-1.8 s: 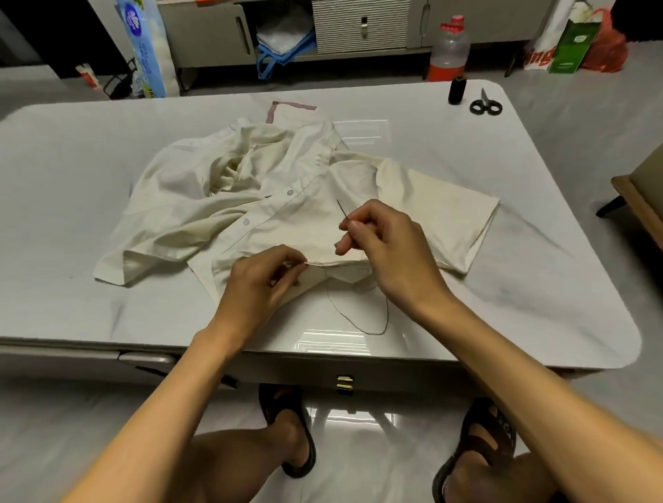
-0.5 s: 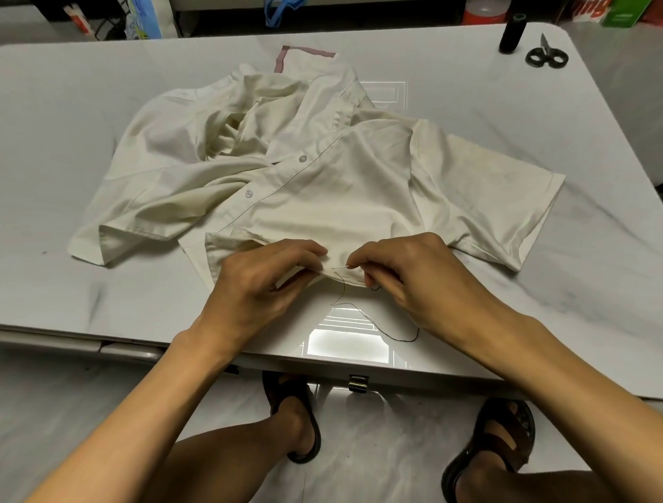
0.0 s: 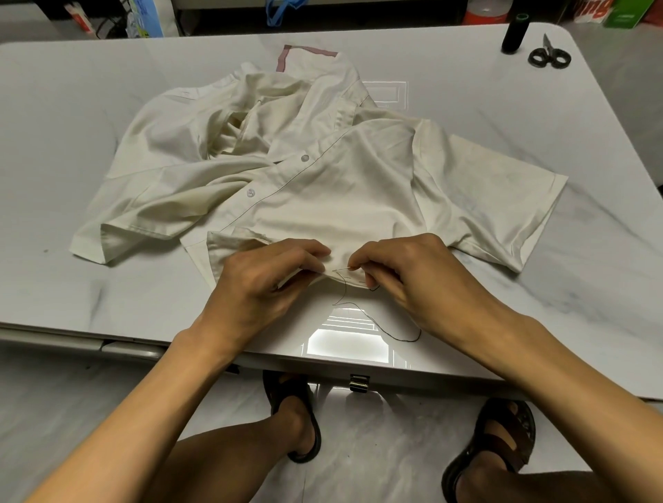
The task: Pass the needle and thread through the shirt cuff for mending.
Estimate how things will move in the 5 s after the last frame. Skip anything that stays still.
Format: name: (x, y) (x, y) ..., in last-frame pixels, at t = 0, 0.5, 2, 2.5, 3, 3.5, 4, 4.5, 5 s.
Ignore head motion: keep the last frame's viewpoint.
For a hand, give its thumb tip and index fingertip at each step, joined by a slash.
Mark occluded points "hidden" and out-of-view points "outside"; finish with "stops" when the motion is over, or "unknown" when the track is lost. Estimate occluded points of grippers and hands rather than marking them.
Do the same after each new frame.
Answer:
sewing needle with black thread: (345, 270) (343, 269) (337, 279) (334, 274) (325, 263) (325, 252) (388, 165) (374, 162) (420, 133)
left hand: (316, 268)/(313, 266) (315, 265)/(311, 266) (325, 267)/(323, 261) (331, 259)/(322, 254) (322, 249)/(319, 245) (322, 245)/(325, 243) (312, 241)/(314, 239) (307, 239)/(311, 241) (311, 234)/(309, 242)
right hand: (365, 268)/(348, 266) (363, 266)/(346, 266) (365, 273)/(340, 275) (363, 258)/(347, 250) (344, 244)/(336, 239) (334, 237)/(333, 238) (388, 181)/(397, 174) (375, 184)/(368, 172) (415, 182)/(396, 197)

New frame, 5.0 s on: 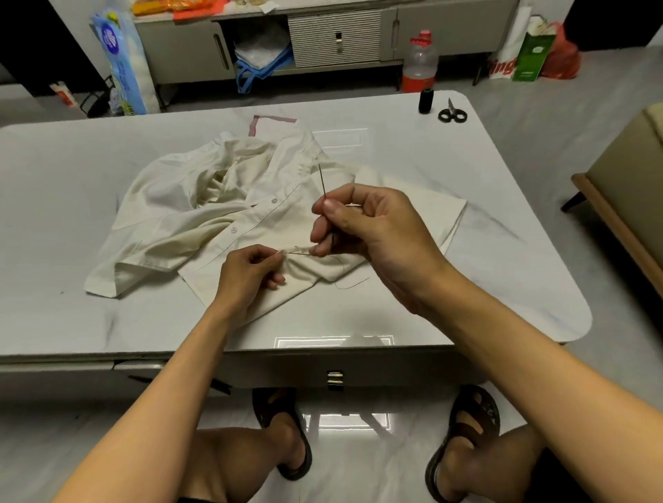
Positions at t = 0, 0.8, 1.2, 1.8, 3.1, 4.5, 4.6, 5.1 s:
sewing needle with black thread: (323, 184) (344, 278) (290, 318) (308, 263) (271, 259) (252, 249) (251, 249) (247, 245)
left hand: (281, 255)/(281, 262) (280, 253)/(278, 261) (277, 251)/(273, 259) (286, 261)/(296, 261) (294, 254)/(290, 263) (263, 241)/(269, 251) (263, 242)/(267, 251) (257, 239)/(258, 248)
right hand: (326, 208)/(315, 217) (352, 297)/(343, 304) (304, 326)/(300, 337) (313, 273)/(305, 279) (335, 260)/(336, 266) (359, 240)/(352, 252) (360, 240)/(352, 252) (358, 249)/(353, 263)

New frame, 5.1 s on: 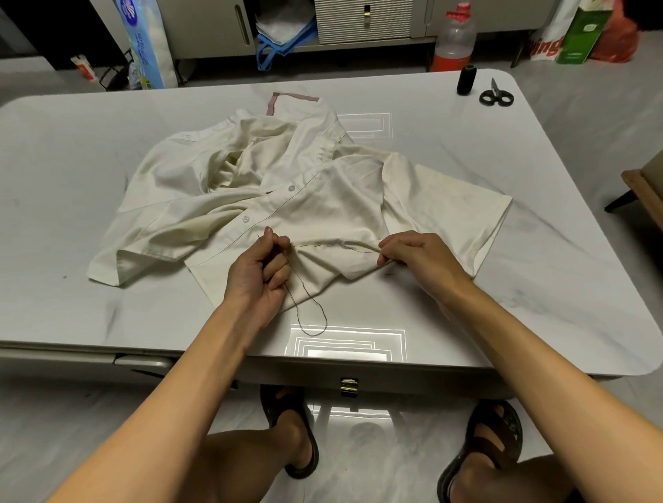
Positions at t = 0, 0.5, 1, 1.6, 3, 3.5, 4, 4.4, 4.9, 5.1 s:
sewing needle with black thread: (261, 238) (250, 233) (237, 232) (226, 233) (229, 230) (232, 229) (236, 230) (235, 231) (228, 230) (223, 227)
left hand: (273, 231)/(273, 242) (265, 231)/(269, 239) (253, 230)/(257, 243) (241, 230)/(246, 239) (243, 225)/(239, 244) (246, 224)/(242, 244) (249, 224)/(246, 244) (247, 225)/(244, 245) (238, 224)/(240, 243) (234, 221)/(238, 239)
right hand: (386, 249)/(380, 265) (384, 255)/(378, 269) (380, 256)/(375, 268) (376, 255)/(371, 268) (373, 255)/(373, 273) (374, 254)/(372, 272) (371, 260)/(373, 276) (355, 264)/(358, 279) stops

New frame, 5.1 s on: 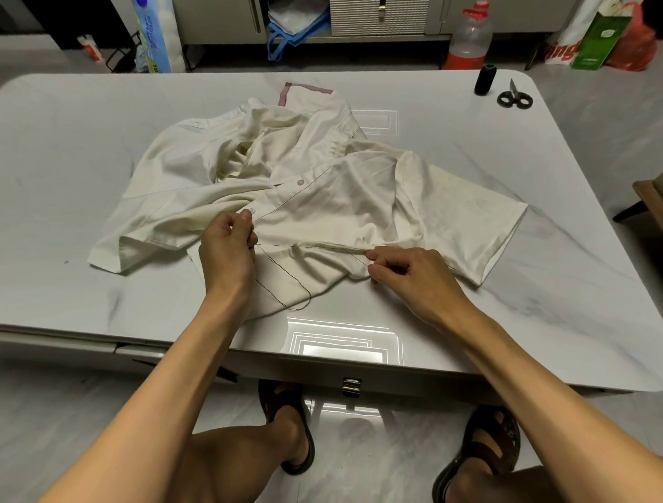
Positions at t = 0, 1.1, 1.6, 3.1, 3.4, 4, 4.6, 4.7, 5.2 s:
sewing needle with black thread: (234, 219) (235, 269) (277, 281) (340, 228) (383, 217) (365, 260) (320, 238) (322, 235) (324, 231)
left hand: (245, 213)/(249, 232) (228, 244)/(252, 276) (218, 221)/(307, 259) (323, 252)/(330, 270) (314, 312)/(331, 333) (274, 257)/(281, 232) (294, 247)/(293, 256) (294, 243)/(295, 253) (316, 263)/(305, 254)
right hand: (371, 267)/(371, 282) (316, 266)/(305, 262) (320, 280)/(319, 274) (332, 246)/(329, 244) (366, 233)/(361, 239) (368, 280)/(363, 288) (327, 246)/(323, 252) (329, 244)/(325, 249) (329, 240)/(327, 246)

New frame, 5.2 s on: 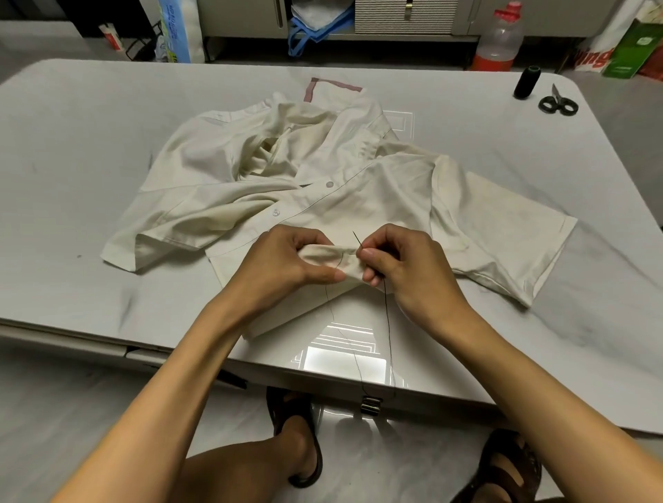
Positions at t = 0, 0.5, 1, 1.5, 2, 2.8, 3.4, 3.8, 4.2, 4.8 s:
sewing needle with black thread: (358, 241) (351, 245) (337, 260) (337, 258) (338, 258) (344, 257) (346, 253) (352, 253) (354, 257) (360, 261)
left hand: (349, 276)/(337, 265) (326, 250)/(330, 259) (327, 250)/(332, 255) (327, 249)/(332, 255) (328, 249)/(332, 254) (334, 248)/(326, 250) (336, 245)/(326, 247) (342, 245)/(331, 248) (340, 243)/(331, 244) (355, 258)/(346, 254)
right hand: (364, 251)/(361, 258) (357, 259)/(353, 266) (346, 272)/(339, 277) (348, 268)/(340, 275) (354, 269)/(339, 275) (352, 263)/(344, 274) (356, 260)/(347, 272) (363, 256)/(353, 268) (366, 260)/(363, 254) (368, 261)/(373, 254)

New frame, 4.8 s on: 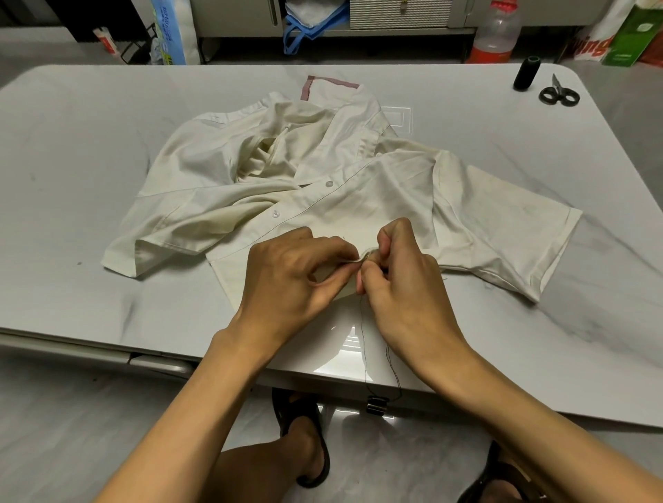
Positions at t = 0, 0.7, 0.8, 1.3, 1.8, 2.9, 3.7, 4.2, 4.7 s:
cream short-sleeved shirt: (334, 194) (333, 194) (332, 193) (334, 193) (335, 193) (346, 196) (351, 204) (342, 198) (336, 195)
sewing needle with black thread: (363, 260) (365, 243) (362, 240) (356, 248) (406, 202) (483, 147) hidden (391, 268) (368, 260)
left hand: (357, 258)/(348, 254) (356, 261)/(351, 255) (353, 257)/(348, 253) (344, 251)/(338, 247) (347, 252)/(340, 250) (325, 264)/(330, 263) (311, 288)/(317, 292) (321, 283)/(321, 277) (316, 285)/(320, 275)
right hand: (371, 260)/(376, 253) (371, 267)/(376, 259) (370, 265)/(374, 259) (358, 244)/(354, 252) (396, 210)/(388, 215) (480, 185)/(450, 182) unknown

